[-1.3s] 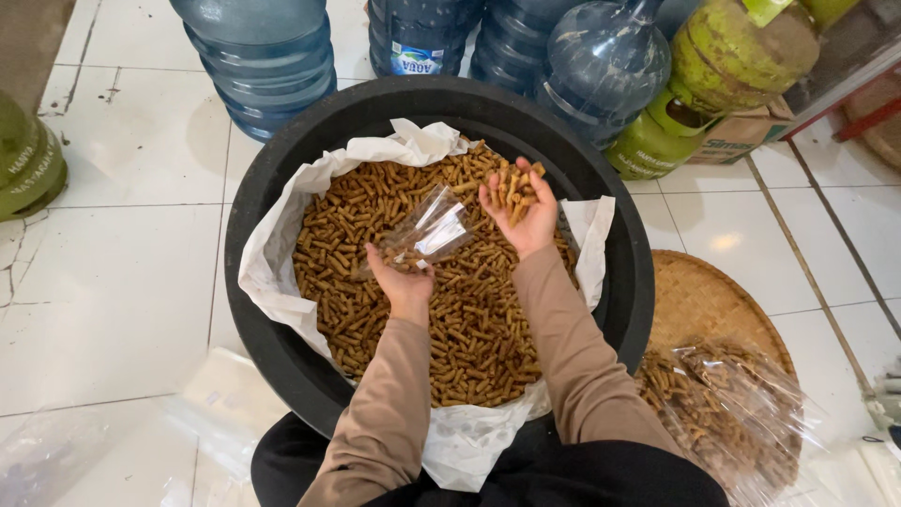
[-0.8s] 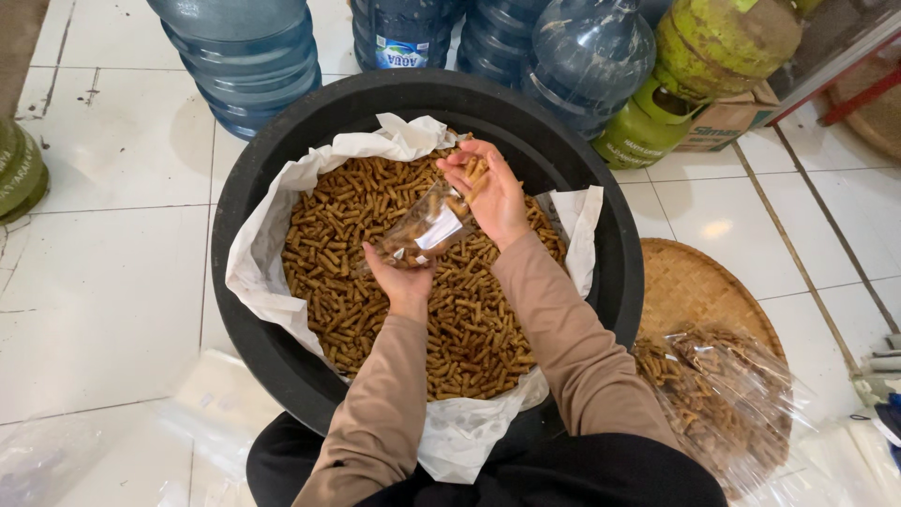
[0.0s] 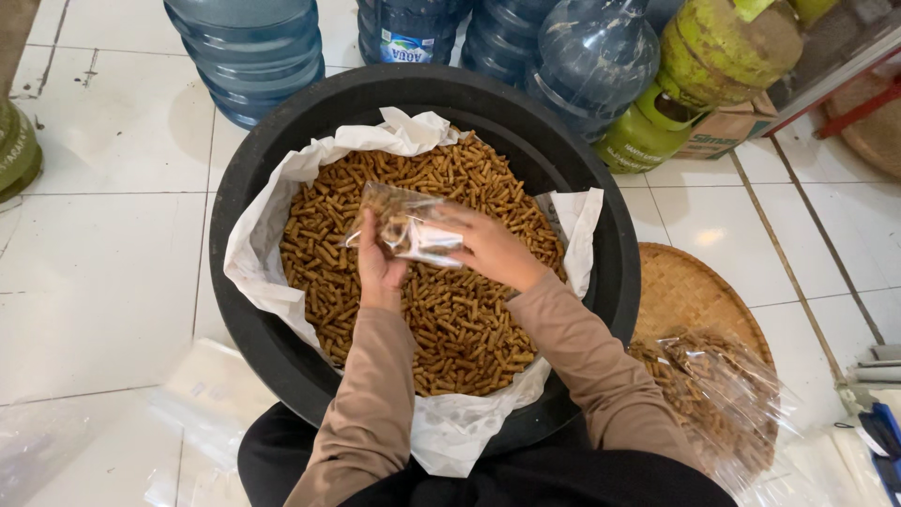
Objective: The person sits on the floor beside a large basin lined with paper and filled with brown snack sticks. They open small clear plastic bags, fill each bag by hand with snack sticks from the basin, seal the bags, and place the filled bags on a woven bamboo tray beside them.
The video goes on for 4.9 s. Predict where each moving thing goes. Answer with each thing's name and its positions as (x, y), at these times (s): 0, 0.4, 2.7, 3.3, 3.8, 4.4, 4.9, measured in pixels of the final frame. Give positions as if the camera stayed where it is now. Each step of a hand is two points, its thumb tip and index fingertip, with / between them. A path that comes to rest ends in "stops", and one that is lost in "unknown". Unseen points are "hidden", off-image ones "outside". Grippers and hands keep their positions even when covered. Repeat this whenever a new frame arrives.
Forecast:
clear plastic bag with snack sticks: (408, 227) (393, 226) (625, 421) (620, 419) (664, 433) stops
empty clear plastic bag: hidden hidden hidden hidden (131, 408) (458, 234) (476, 260)
left hand: (367, 215)/(385, 205) (348, 227)/(362, 215) (156, 410)/(131, 414) (220, 403)/(146, 424) (98, 441)/(100, 427) (482, 294)/(470, 287) (438, 230)/(431, 236)
right hand: (443, 261)/(423, 229) (451, 254)/(455, 226) (612, 455)/(621, 440) (602, 434)/(600, 437) outside (578, 220)/(578, 205) (547, 218)/(560, 208)

